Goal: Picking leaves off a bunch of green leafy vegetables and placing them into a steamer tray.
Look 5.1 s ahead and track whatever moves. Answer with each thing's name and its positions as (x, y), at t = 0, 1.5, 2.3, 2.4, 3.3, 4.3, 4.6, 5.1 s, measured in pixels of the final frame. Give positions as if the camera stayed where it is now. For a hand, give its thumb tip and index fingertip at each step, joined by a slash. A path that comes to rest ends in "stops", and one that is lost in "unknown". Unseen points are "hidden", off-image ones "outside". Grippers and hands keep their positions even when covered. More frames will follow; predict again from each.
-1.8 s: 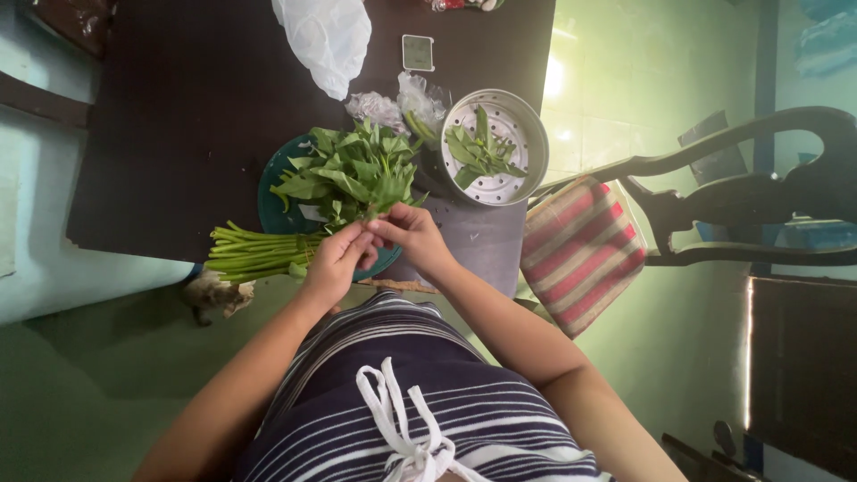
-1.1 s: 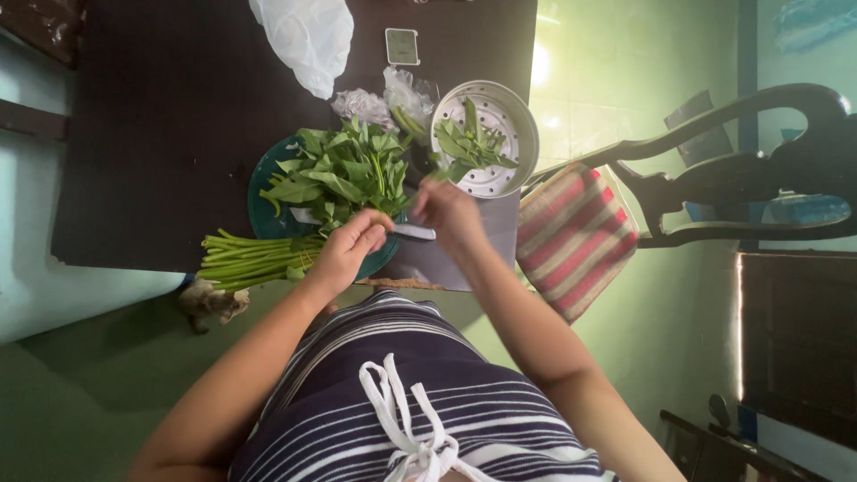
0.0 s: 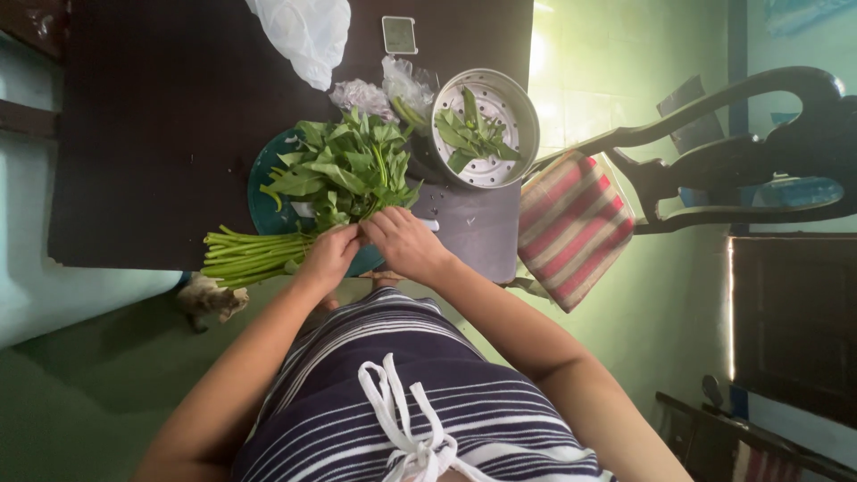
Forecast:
bunch of leafy greens: (328, 185) (349, 181) (349, 181) (349, 181) (354, 185) (343, 185) (338, 182) (335, 179)
left hand: (359, 240)/(365, 234) (305, 218)/(317, 219) (354, 246)/(349, 234) (358, 238)/(355, 229) (366, 255)/(368, 252) (378, 244)/(374, 237) (372, 234)/(366, 224) (376, 228)/(371, 227)
right hand: (376, 243)/(365, 222) (415, 233)/(413, 227) (394, 252)/(390, 245) (404, 246)/(400, 239) (391, 262)/(391, 256) (467, 185)/(459, 179) (499, 148)/(493, 124) (467, 186)/(467, 154)

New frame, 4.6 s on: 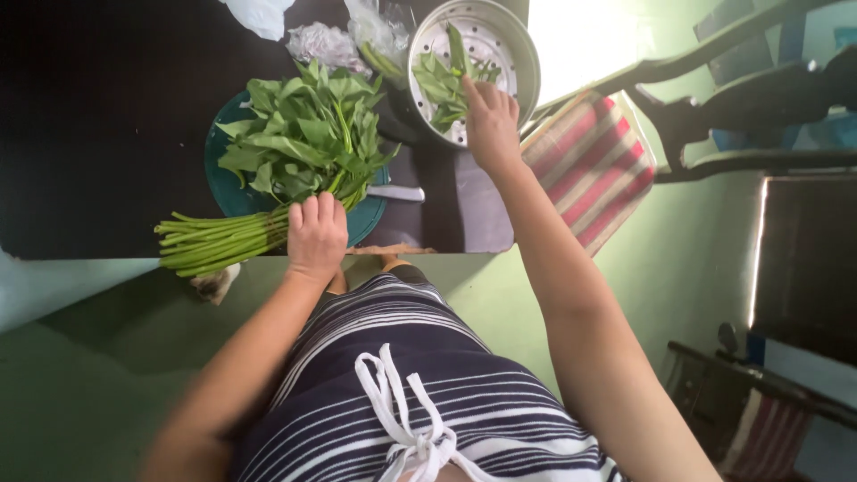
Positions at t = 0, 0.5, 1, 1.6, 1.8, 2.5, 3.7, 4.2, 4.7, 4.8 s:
bunch of leafy greens: (297, 158) (296, 155) (295, 154) (302, 156) (304, 157) (303, 158) (311, 147) stops
left hand: (337, 213)/(330, 203) (344, 206)/(339, 205) (339, 198)/(333, 193) (338, 208)/(337, 203) (347, 210)/(340, 186) (357, 221)/(354, 200) (358, 198)/(366, 167) (354, 197)/(361, 163) (355, 198)/(349, 174) (360, 195)/(358, 184)
right hand: (473, 110)/(465, 82) (440, 154)/(437, 119) (384, 207)/(365, 184) (390, 211)/(370, 178) (391, 213)/(369, 183) (391, 203)/(378, 191) (427, 279)/(422, 270) (408, 217)/(400, 193) (411, 209)/(407, 199) (411, 208)/(403, 202)

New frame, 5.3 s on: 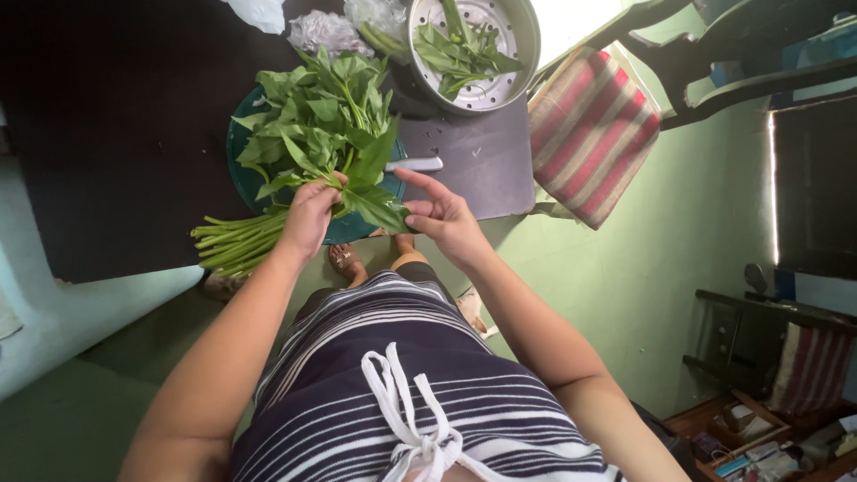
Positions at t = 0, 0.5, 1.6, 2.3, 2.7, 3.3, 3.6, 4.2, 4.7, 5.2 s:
bunch of leafy greens: (308, 147) (304, 147) (298, 151) (305, 155) (292, 157) (271, 172) stops
left hand: (336, 191)/(347, 181) (357, 191)/(356, 187) (348, 194)/(347, 186) (370, 208)/(369, 201) (352, 201)/(351, 198) (321, 210)/(327, 208) (329, 216)/(338, 216) (324, 211)/(321, 210) (316, 214)/(327, 216) (310, 217)/(322, 219)
right hand: (409, 222)/(400, 172) (434, 193)/(433, 180) (394, 204)/(394, 187) (383, 204)/(385, 205) (403, 185)/(402, 193) (333, 217)/(330, 206) (345, 213)/(343, 212) (427, 86)/(430, 54) (373, 196)/(346, 171) (353, 180)/(351, 169)

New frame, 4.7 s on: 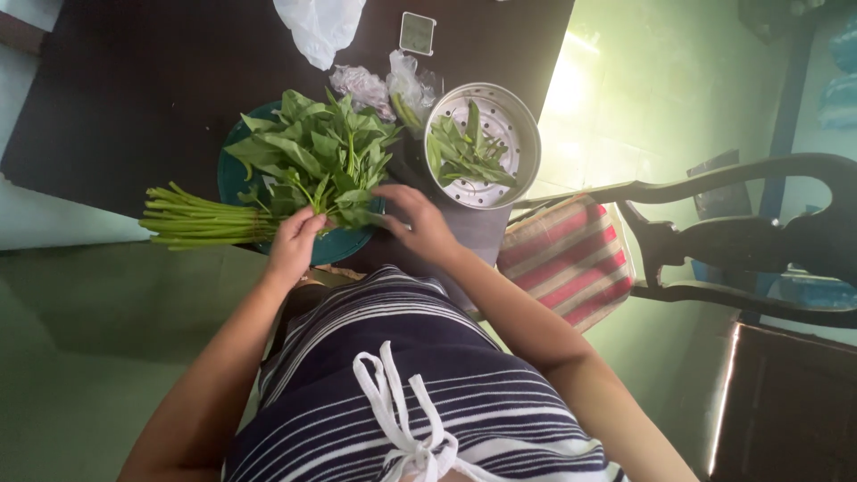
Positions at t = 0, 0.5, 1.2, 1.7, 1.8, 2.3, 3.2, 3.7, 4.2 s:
left hand: (323, 218)/(331, 224) (317, 219)/(326, 225) (328, 219)/(335, 227) (328, 219)/(338, 223) (330, 221)/(338, 227) (343, 226)/(343, 228) (340, 228)/(337, 227) stops
right hand: (388, 222)/(377, 192) (381, 202)/(384, 192) (361, 220)/(355, 204) (364, 204)/(364, 206) (369, 201)/(369, 204) (360, 214)/(360, 200) (459, 149)/(463, 130) (356, 225)/(349, 206) (349, 229)/(348, 217)

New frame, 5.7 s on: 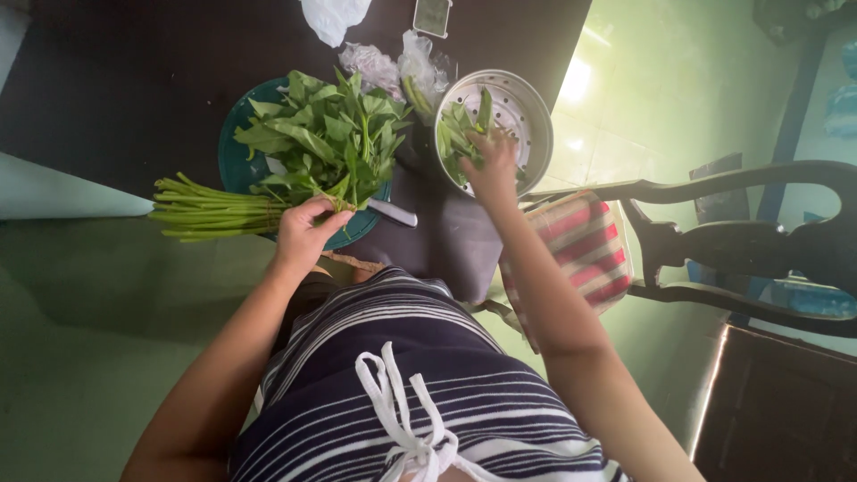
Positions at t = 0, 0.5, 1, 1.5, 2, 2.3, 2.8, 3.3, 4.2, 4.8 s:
bunch of leafy greens: (311, 153) (309, 150) (307, 151) (308, 150) (310, 150) (308, 151) (298, 151) (294, 161) (325, 155) (335, 153)
left hand: (347, 216)/(347, 210) (356, 216)/(353, 207) (370, 213)/(356, 198) (349, 195)/(353, 204) (355, 211)/(352, 199) (359, 212)/(354, 199) (350, 209)/(347, 197) (354, 216)/(351, 203) (361, 214)/(371, 216) (377, 226)/(377, 209)
right hand: (465, 159)/(472, 133) (383, 192)/(381, 194) (376, 200)/(370, 204) (380, 198)/(377, 200) (384, 195)/(373, 195) (376, 192)/(376, 201) (399, 201)/(412, 165) (406, 227)/(408, 200) (387, 216)/(389, 204) (383, 219)/(380, 218)

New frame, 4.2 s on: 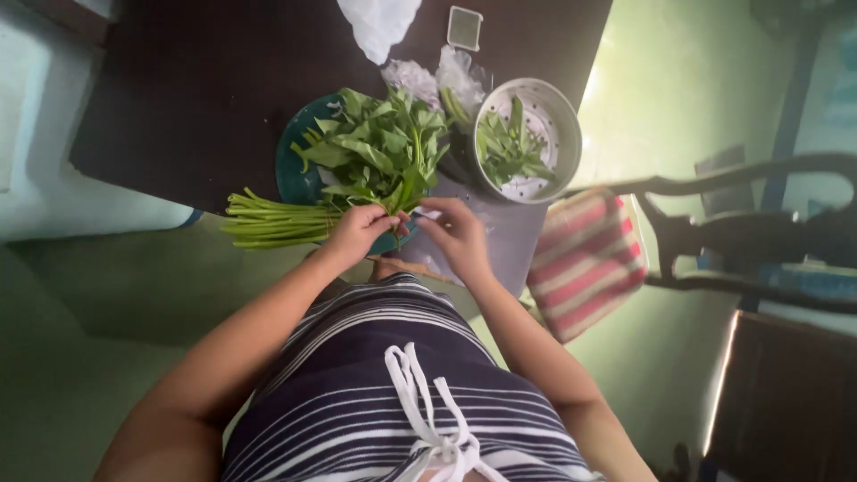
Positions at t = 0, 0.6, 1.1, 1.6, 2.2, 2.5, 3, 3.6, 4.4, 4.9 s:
bunch of leafy greens: (362, 163) (370, 162) (379, 161) (372, 158) (372, 149) (383, 144) (375, 151) (366, 148) (358, 156) (361, 154)
left hand: (396, 219)/(406, 221) (411, 231)/(410, 215) (414, 226)/(411, 229) (405, 230)/(414, 221) (410, 219)/(404, 216) (418, 239)/(404, 186) (396, 218)/(396, 204) (380, 200)/(380, 197) (376, 210)/(373, 202) (377, 211)/(371, 207)
right hand: (423, 221)/(425, 209) (417, 224)/(414, 223) (429, 218)/(427, 220) (517, 158)/(514, 157) (411, 209)/(410, 200) (422, 186)/(416, 188) (513, 132)/(508, 131) (444, 208)/(451, 199) (389, 222)/(384, 202) (383, 217)/(388, 212)

